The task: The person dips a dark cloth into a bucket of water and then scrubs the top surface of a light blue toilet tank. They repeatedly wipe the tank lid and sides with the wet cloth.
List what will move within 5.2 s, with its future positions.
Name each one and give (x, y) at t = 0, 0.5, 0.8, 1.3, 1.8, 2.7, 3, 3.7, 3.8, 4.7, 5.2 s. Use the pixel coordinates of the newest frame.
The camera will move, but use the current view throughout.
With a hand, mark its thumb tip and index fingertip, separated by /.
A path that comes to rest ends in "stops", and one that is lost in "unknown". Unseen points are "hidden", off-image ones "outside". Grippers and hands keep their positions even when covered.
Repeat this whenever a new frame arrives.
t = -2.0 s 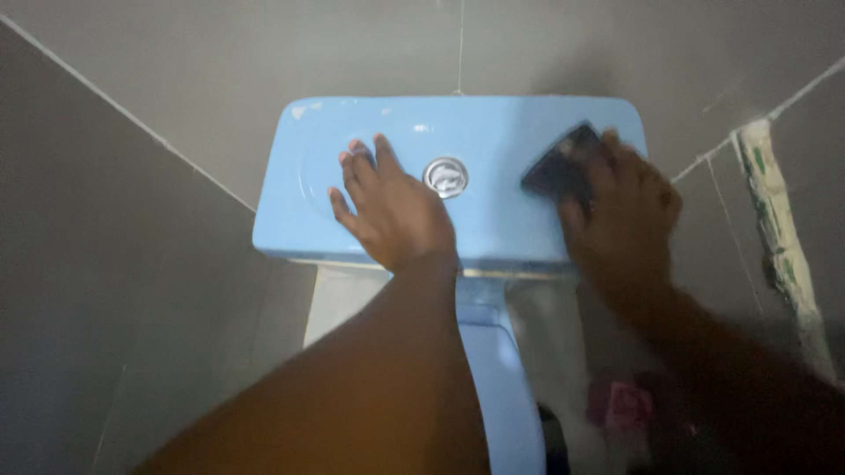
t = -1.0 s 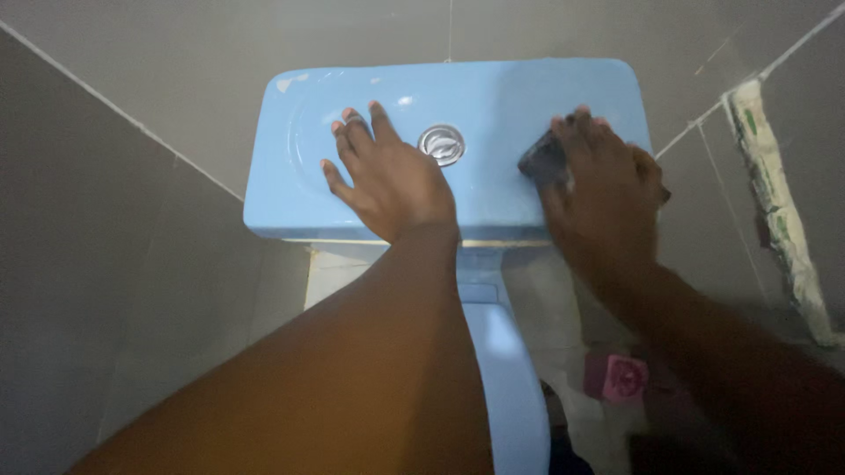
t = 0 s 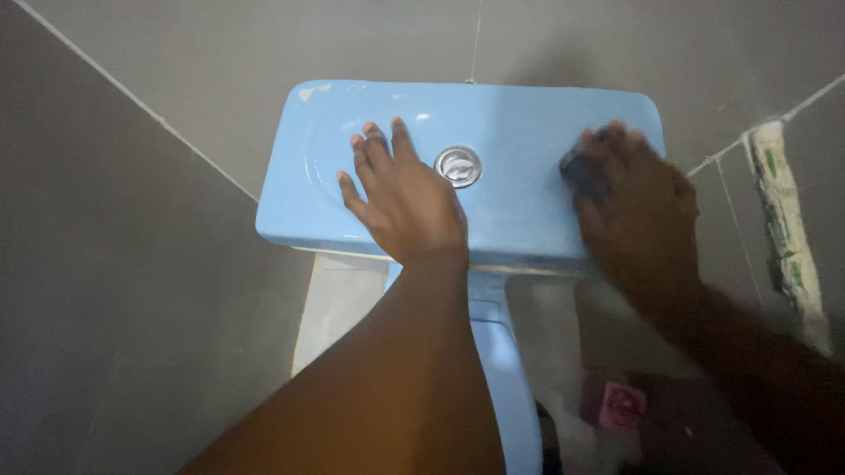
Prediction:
dark scrubbing cloth: (597, 165) (574, 146) (506, 165) (561, 140) (591, 110) (580, 91) (533, 166) (520, 113) (492, 96) (451, 181) (383, 182)
left hand: (411, 168)/(389, 119) (407, 168)/(389, 120) (412, 168)/(390, 121) (405, 168)/(391, 125) (406, 165)/(390, 124) (404, 161)/(387, 123) (403, 163)/(386, 123) (402, 159)/(384, 118) (405, 162)/(387, 121) (394, 125)/(385, 130) (438, 163)/(394, 125)
right hand: (573, 199)/(580, 141) (557, 173)/(565, 114) (507, 202)/(503, 135) (551, 168)/(555, 120) (582, 144)/(597, 76) (569, 117)/(579, 63) (543, 204)/(531, 137) (518, 140)/(524, 70) (489, 121)/(498, 62) (437, 220)/(454, 149) (519, 197)/(498, 156)

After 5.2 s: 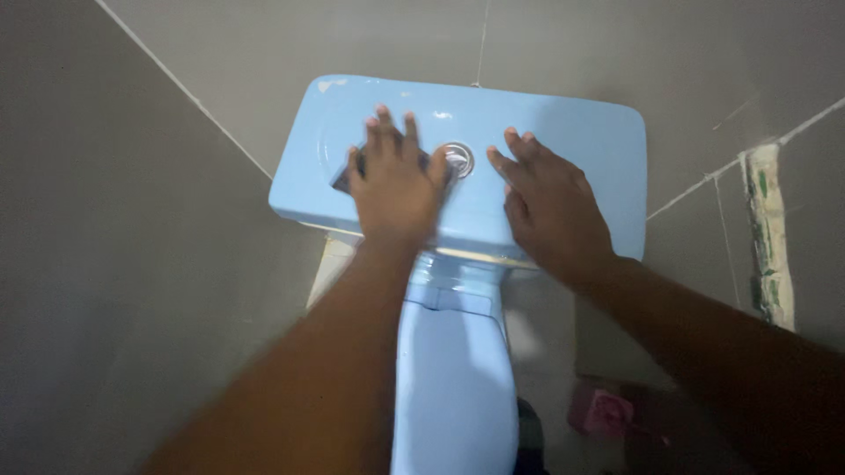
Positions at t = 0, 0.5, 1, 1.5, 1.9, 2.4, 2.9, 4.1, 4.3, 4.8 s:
dark scrubbing cloth: (385, 166) (365, 173) (336, 174) (324, 171) (325, 172) (308, 169) (326, 169) (360, 114) (356, 97) (338, 99)
left hand: (439, 154)/(403, 113) (412, 151)/(364, 117) (395, 147)/(336, 116) (382, 142)/(310, 117) (382, 154)/(312, 120) (359, 141)/(279, 120) (383, 154)/(313, 122) (416, 122)/(339, 73) (419, 109)/(337, 65) (395, 89)/(319, 52)
right hand: (511, 195)/(496, 153) (506, 196)/(499, 142) (531, 195)/(520, 146) (561, 173)/(589, 125) (567, 172)/(590, 125) (577, 168)/(593, 123) (582, 169)/(602, 127) (586, 173)/(607, 134) stops

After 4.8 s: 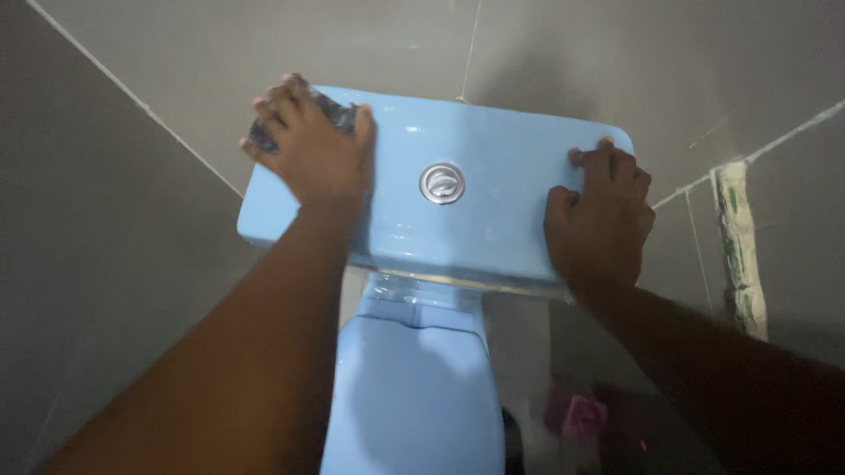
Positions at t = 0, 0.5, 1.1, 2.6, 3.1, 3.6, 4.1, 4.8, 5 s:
dark scrubbing cloth: (309, 121) (342, 110) (430, 113) (393, 126) (373, 146) (330, 150) (359, 167) (423, 167) (426, 156)
left hand: (370, 112)/(289, 73) (406, 113)/(359, 74) (488, 121)/(448, 90) (440, 145)/(404, 84) (421, 172)/(382, 110) (378, 166)/(330, 113) (408, 184)/(368, 129) (462, 207)/(447, 140) (451, 200)/(452, 129)

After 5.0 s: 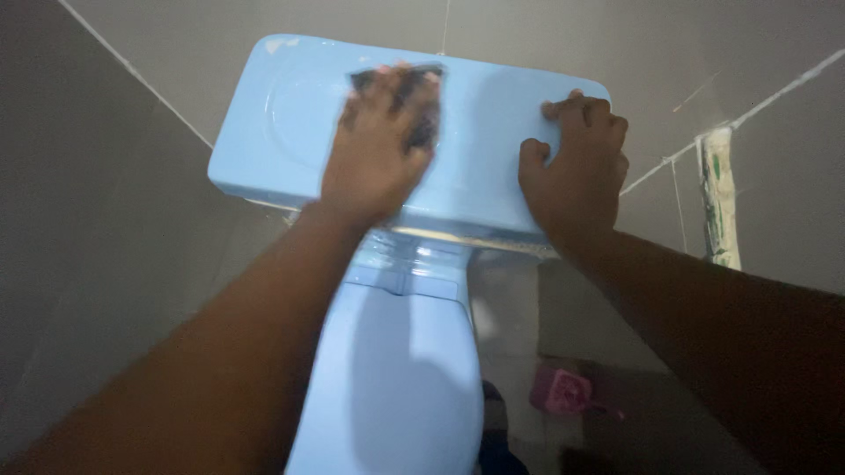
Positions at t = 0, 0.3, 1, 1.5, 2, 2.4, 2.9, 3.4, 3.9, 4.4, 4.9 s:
dark scrubbing cloth: (399, 108) (318, 92) (296, 86) (309, 100) (304, 109) (281, 108) (332, 117) (367, 112) (405, 105) (438, 114) (495, 141)
left hand: (425, 157)/(427, 78) (369, 124)/(338, 57) (340, 121)/(309, 57) (349, 138)/(328, 71) (345, 139)/(317, 76) (330, 140)/(296, 77) (376, 152)/(340, 85) (408, 145)/(382, 82) (453, 122)/(417, 73) (489, 145)/(463, 81) (449, 144)/(454, 94)
right hand: (538, 152)/(559, 109) (537, 149)/(563, 103) (537, 151)/(558, 105) (538, 149)/(556, 108) (540, 148)/(550, 109) (543, 149)/(552, 107) (544, 156)/(559, 112) (543, 152)/(555, 106) (542, 152)/(558, 109) (552, 145)/(549, 110) (534, 134)/(543, 96)

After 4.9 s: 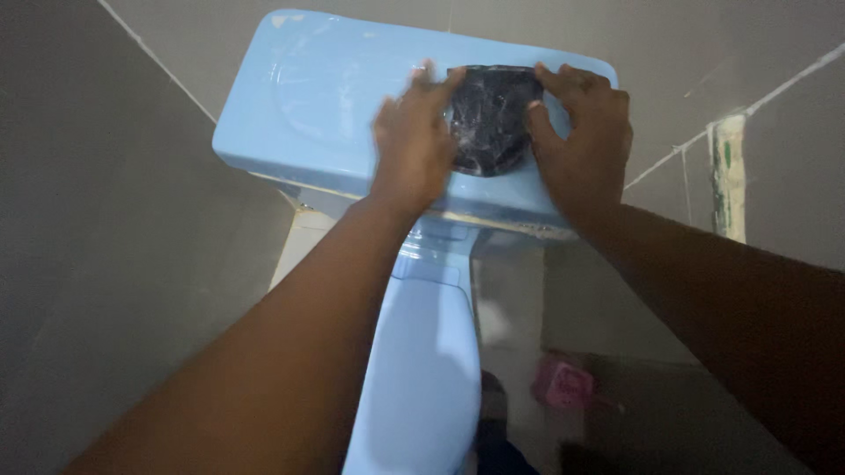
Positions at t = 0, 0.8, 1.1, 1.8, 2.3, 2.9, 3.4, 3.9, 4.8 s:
dark scrubbing cloth: (494, 119) (528, 93) (516, 134) (528, 87) (533, 101) (574, 59) (572, 65) (580, 65) (537, 155)
left hand: (448, 122)/(453, 70) (428, 103)/(409, 57) (420, 99)/(402, 49) (416, 99)/(402, 51) (415, 95)/(403, 52) (424, 96)/(406, 56) (425, 98)/(411, 54) (427, 98)/(412, 56) (423, 109)/(410, 62)
right hand: (534, 110)/(543, 73) (501, 111)/(502, 51) (484, 168)/(486, 103) (496, 129)/(521, 73) (519, 133)/(525, 63) (546, 71)/(565, 33) (545, 77)/(569, 34) (554, 80)/(570, 27) (504, 182)/(520, 121)

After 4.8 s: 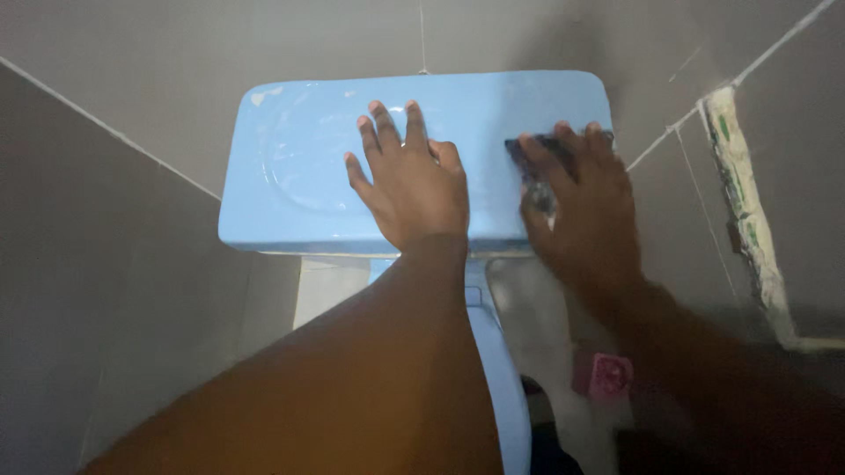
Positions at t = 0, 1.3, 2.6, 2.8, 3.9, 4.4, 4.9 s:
dark scrubbing cloth: (554, 169) (502, 76) (354, 80) (395, 87) (542, 114) (551, 130) (577, 133)
left hand: (432, 149)/(409, 108) (420, 145)/(394, 105) (396, 133)/(344, 119) (378, 148)/(331, 127) (392, 131)/(348, 110) (454, 140)/(428, 91) (450, 144)/(430, 98)
right hand: (527, 200)/(530, 141) (466, 80)/(491, 59) (353, 117)/(322, 70) (406, 126)/(369, 78) (528, 149)/(513, 93) (538, 168)/(528, 110) (560, 173)/(566, 111)

